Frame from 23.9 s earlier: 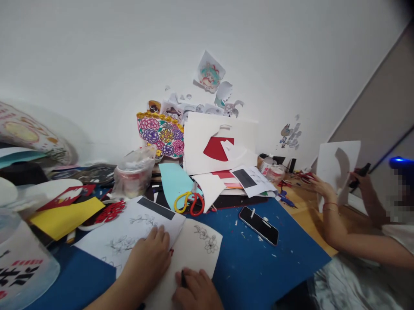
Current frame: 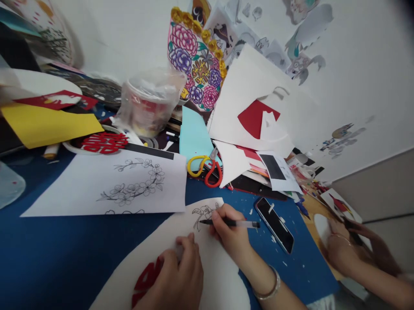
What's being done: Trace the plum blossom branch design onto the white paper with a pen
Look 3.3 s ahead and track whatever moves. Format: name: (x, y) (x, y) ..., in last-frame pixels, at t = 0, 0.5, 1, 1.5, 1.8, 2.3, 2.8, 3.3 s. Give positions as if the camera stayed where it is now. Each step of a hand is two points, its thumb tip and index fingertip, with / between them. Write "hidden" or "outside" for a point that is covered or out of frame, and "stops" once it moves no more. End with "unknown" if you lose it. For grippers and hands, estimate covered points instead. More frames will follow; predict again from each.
black pen: (230, 223) (230, 222) (229, 215) stops
right hand: (210, 212)/(216, 232) (211, 211)/(217, 229) (213, 211)/(212, 222) (209, 212)/(209, 223) (210, 211)/(210, 223) (211, 211)/(209, 221) (211, 211)/(209, 223) (212, 211)/(210, 225)

